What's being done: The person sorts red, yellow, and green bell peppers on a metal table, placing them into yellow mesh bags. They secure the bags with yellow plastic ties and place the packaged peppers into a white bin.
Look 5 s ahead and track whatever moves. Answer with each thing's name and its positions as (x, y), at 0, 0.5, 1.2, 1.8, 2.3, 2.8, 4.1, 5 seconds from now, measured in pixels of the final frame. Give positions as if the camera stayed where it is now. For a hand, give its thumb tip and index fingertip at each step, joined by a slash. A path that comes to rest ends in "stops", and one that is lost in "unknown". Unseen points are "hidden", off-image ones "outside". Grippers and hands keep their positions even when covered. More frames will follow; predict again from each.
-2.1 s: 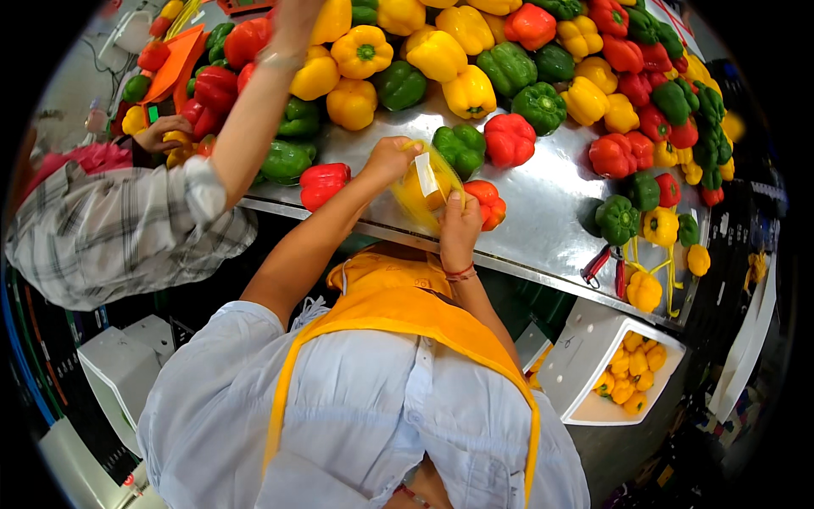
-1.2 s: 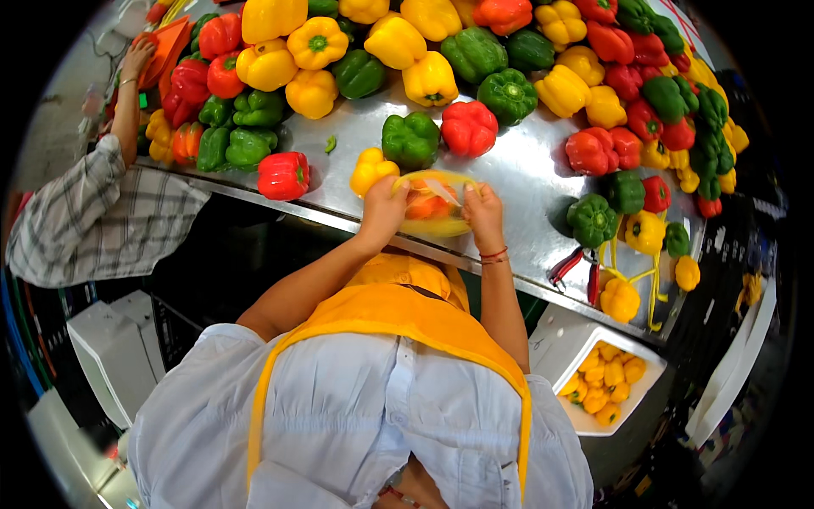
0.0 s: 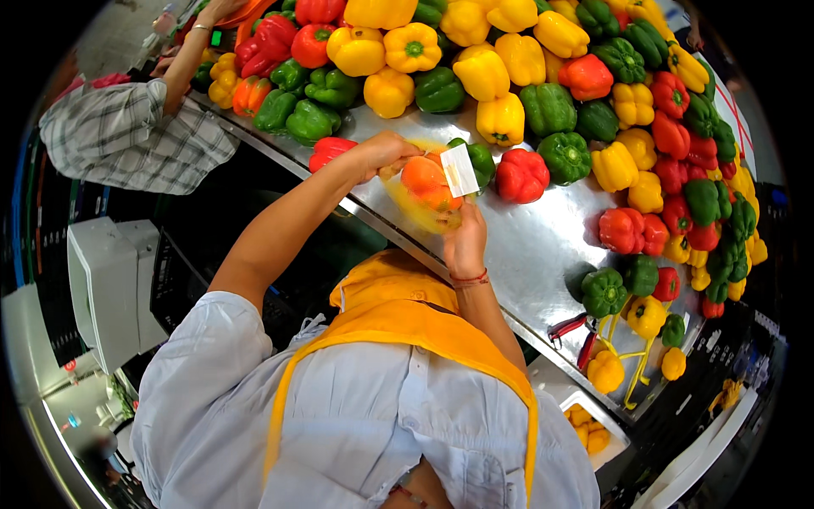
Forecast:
yellow mesh bag with white label: (426, 186) (427, 190) (430, 193) (471, 144) (478, 142) (478, 149) (431, 148) (561, 347)
orange-red bell pepper: (431, 181) (435, 181) (434, 181) (478, 127) (489, 120) (486, 123) (410, 131) outside
yellow bell pepper: (420, 187) (420, 187) (413, 204) (458, 167) (465, 162) (465, 162) (440, 164) (529, 440)
green bell pepper: (476, 164) (476, 164) (476, 164) hidden hidden hidden (467, 166) (584, 328)
left hand: (422, 151)/(410, 162) (431, 150)/(436, 156) (418, 154)/(419, 165) (459, 103)/(463, 107) (454, 113)/(456, 117) (459, 125)/(459, 131) (438, 117)/(453, 118) (532, 335)/(545, 325)
right hand: (469, 196)/(455, 193) (460, 202)/(454, 202) (450, 199)/(444, 204) (499, 160)/(487, 163) (514, 164)/(503, 153) (509, 178)/(497, 182) (495, 175)/(485, 182) (609, 360)/(633, 356)

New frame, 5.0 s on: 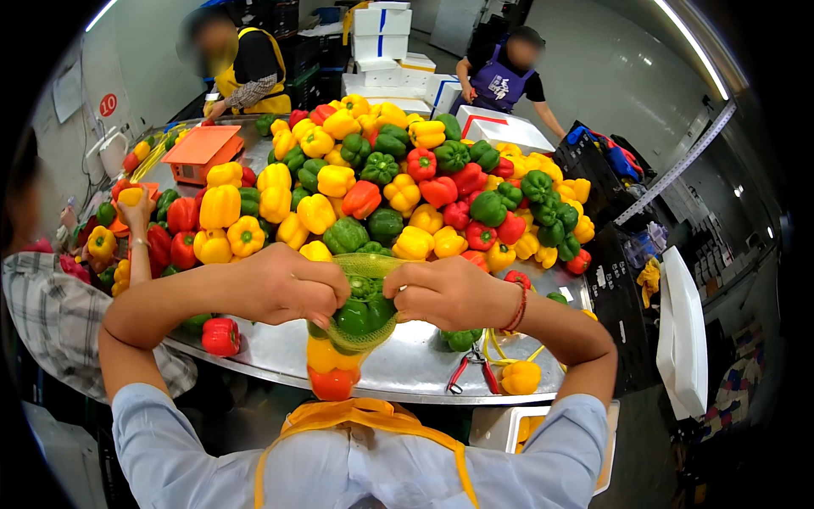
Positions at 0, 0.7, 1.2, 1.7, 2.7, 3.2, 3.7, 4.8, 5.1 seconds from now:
yellow mesh bag with white label: (350, 324) (399, 327) (399, 330) (386, 324) (389, 287) (401, 189) (380, 200) (467, 220) (486, 229)
orange-red bell pepper: (333, 380) (383, 363) (388, 364) (380, 369) (364, 323) (362, 256) (360, 255) (447, 294) (469, 286)
yellow bell pepper: (333, 352) (384, 349) (391, 353) (383, 351) (365, 309) (384, 233) (368, 233) (455, 253) (482, 257)
green bell pepper: (362, 312) (403, 323) (403, 329) (388, 327) (391, 285) (406, 175) (382, 180) (484, 186) (495, 205)
left hand: (325, 325)/(319, 310) (424, 290)/(414, 272) (411, 309)/(409, 255) (413, 285)/(409, 299) (389, 241)/(422, 237) (402, 189)/(394, 161) (325, 134)/(336, 111) (511, 146)/(524, 152) (510, 166)/(497, 164)
right hand: (404, 320)/(410, 304) (432, 292)/(425, 258) (413, 303)/(414, 286) (451, 247)/(452, 231) (452, 228)/(448, 230) (447, 102)/(455, 98) (423, 95)/(434, 91) (531, 101)/(532, 96) (544, 126)/(544, 124)

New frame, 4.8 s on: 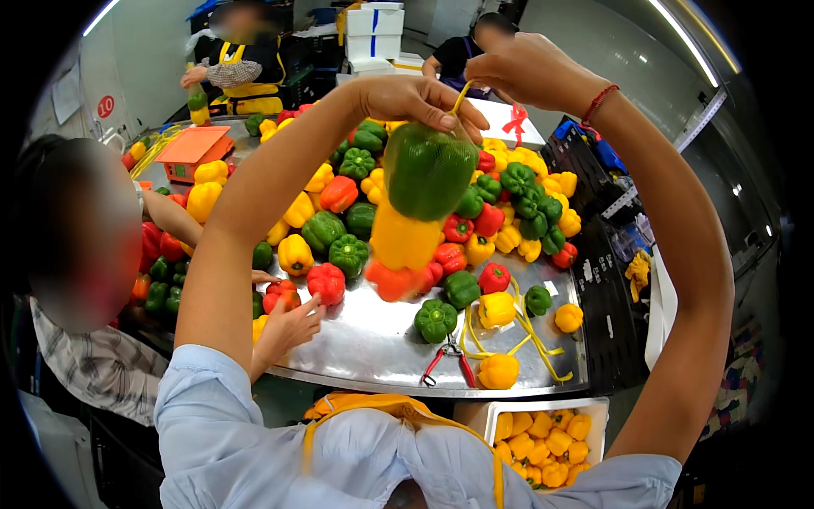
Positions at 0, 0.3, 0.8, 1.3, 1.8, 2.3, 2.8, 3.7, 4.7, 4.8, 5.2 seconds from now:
yellow mesh bag with white label: (417, 204) (440, 214) (438, 225) (462, 193) (611, 226) (448, 262) (400, 293) (387, 296) (379, 299) stops
orange-red bell pepper: (398, 277) (424, 271) (409, 287) (430, 232) (605, 299) (445, 371) (394, 322) (369, 322) (360, 324) stops
yellow bell pepper: (406, 237) (437, 241) (432, 252) (452, 207) (612, 254) (441, 314) (401, 310) (381, 308) (376, 309) stops
green bell pepper: (430, 169) (447, 189) (449, 197) (480, 173) (609, 185) (455, 214) (400, 286) (395, 286) (388, 289) (387, 288) (382, 280)
left hand: (457, 129)/(476, 134) (463, 149)/(454, 150) (478, 162)/(467, 165) (496, 144)/(494, 138) (607, 120)/(598, 118) (473, 133)/(468, 141) (391, 258)/(390, 258) (390, 257)/(390, 253) (390, 260)/(387, 257) (390, 260)/(388, 258) (383, 254)/(382, 255)
right hand: (478, 83)/(481, 78) (494, 107)/(495, 105) (513, 130)/(512, 131) (540, 160)/(533, 175) (580, 156)/(572, 146) (480, 173)/(484, 157) (415, 260)/(412, 255) (409, 249)/(398, 250) (397, 261)/(401, 253) (398, 259)/(401, 249) (391, 253)/(394, 246)

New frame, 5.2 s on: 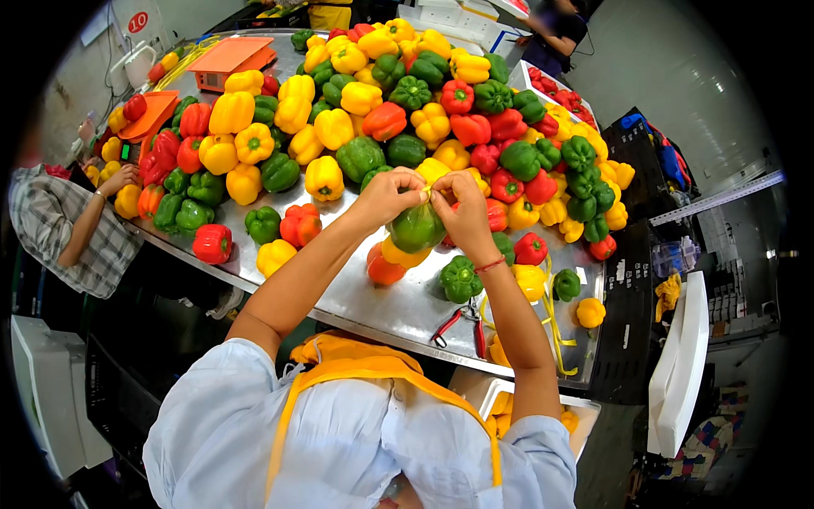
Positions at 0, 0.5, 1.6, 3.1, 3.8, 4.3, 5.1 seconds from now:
yellow mesh bag with white label: (408, 242) (408, 243) (407, 250) (426, 244) (431, 181) (359, 42) (275, 74)
orange-red bell pepper: (385, 266) (385, 270) (381, 274) (415, 286) (397, 223) (360, 64) (275, 81)
yellow bell pepper: (403, 252) (403, 254) (400, 257) (428, 263) (437, 175) (363, 35) hidden
green bell pepper: (417, 227) (418, 231) (421, 234) (427, 224) (454, 135) (354, 14) (277, 60)
left hand: (424, 197)/(422, 198) (422, 202)/(421, 199) (432, 196)/(434, 193) (402, 197)/(419, 173) (405, 177)/(423, 188) (354, 32)/(366, 42) (283, 65)/(272, 77)
right hand: (433, 198)/(438, 191) (431, 202)/(434, 201) (439, 206)/(444, 201) (464, 138)/(451, 137) (499, 102)/(491, 99) (455, 159)/(445, 157) (487, 250)/(480, 249)

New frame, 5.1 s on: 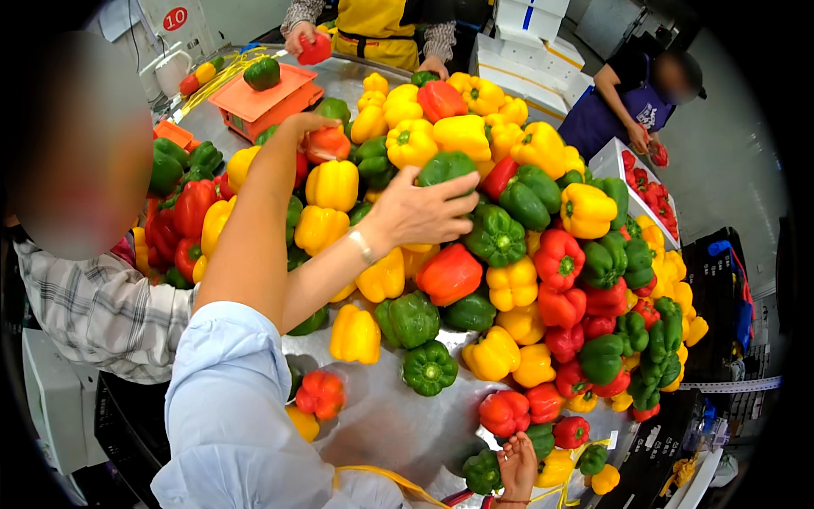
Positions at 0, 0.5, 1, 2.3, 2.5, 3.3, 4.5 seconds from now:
yellow mesh bag with white label: (328, 132) hidden hidden hidden hidden hidden (82, 383)
yellow mesh bag with white label: hidden (580, 502) (564, 474) outside outside outside outside
left hand: (339, 123)/(325, 134) (231, 296)/(278, 287) outside/(499, 501) outside/(527, 508) outside/(511, 507) outside/(448, 508) outside
right hand: (527, 440)/(521, 435) (539, 470)/(537, 461) (562, 489)/(569, 485) outside outside outside outside

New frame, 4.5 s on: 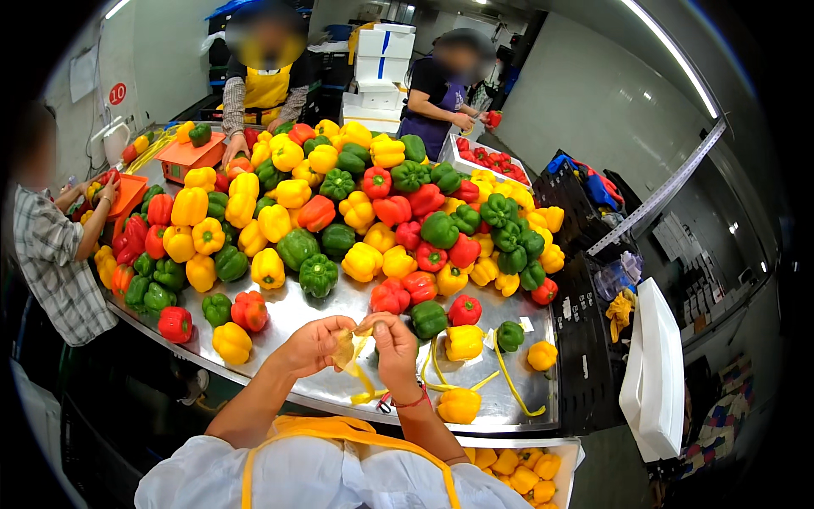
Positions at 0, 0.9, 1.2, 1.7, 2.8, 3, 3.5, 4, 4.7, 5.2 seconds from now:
yellow mesh bag with white label: (351, 359) (338, 359) (297, 343) (346, 353) (355, 361) (316, 346) (325, 338) (323, 343) (321, 346) (275, 350)
left hand: (335, 333)/(346, 334) (304, 342)/(319, 351) (285, 283)/(292, 298) (326, 312)/(336, 327) (334, 347)/(344, 356) (300, 307)/(306, 316) (303, 322)/(317, 328) (304, 324)/(326, 328) (299, 323)/(310, 331) (253, 327)/(263, 330)
right hand: (376, 325)/(367, 325) (381, 299)/(367, 308) (342, 331)/(332, 331) (399, 351)/(383, 354) (389, 323)/(381, 322) (355, 347)/(352, 358) (370, 307)/(364, 313) (357, 299)/(351, 302) (354, 317)/(344, 314) (301, 344)/(293, 346)

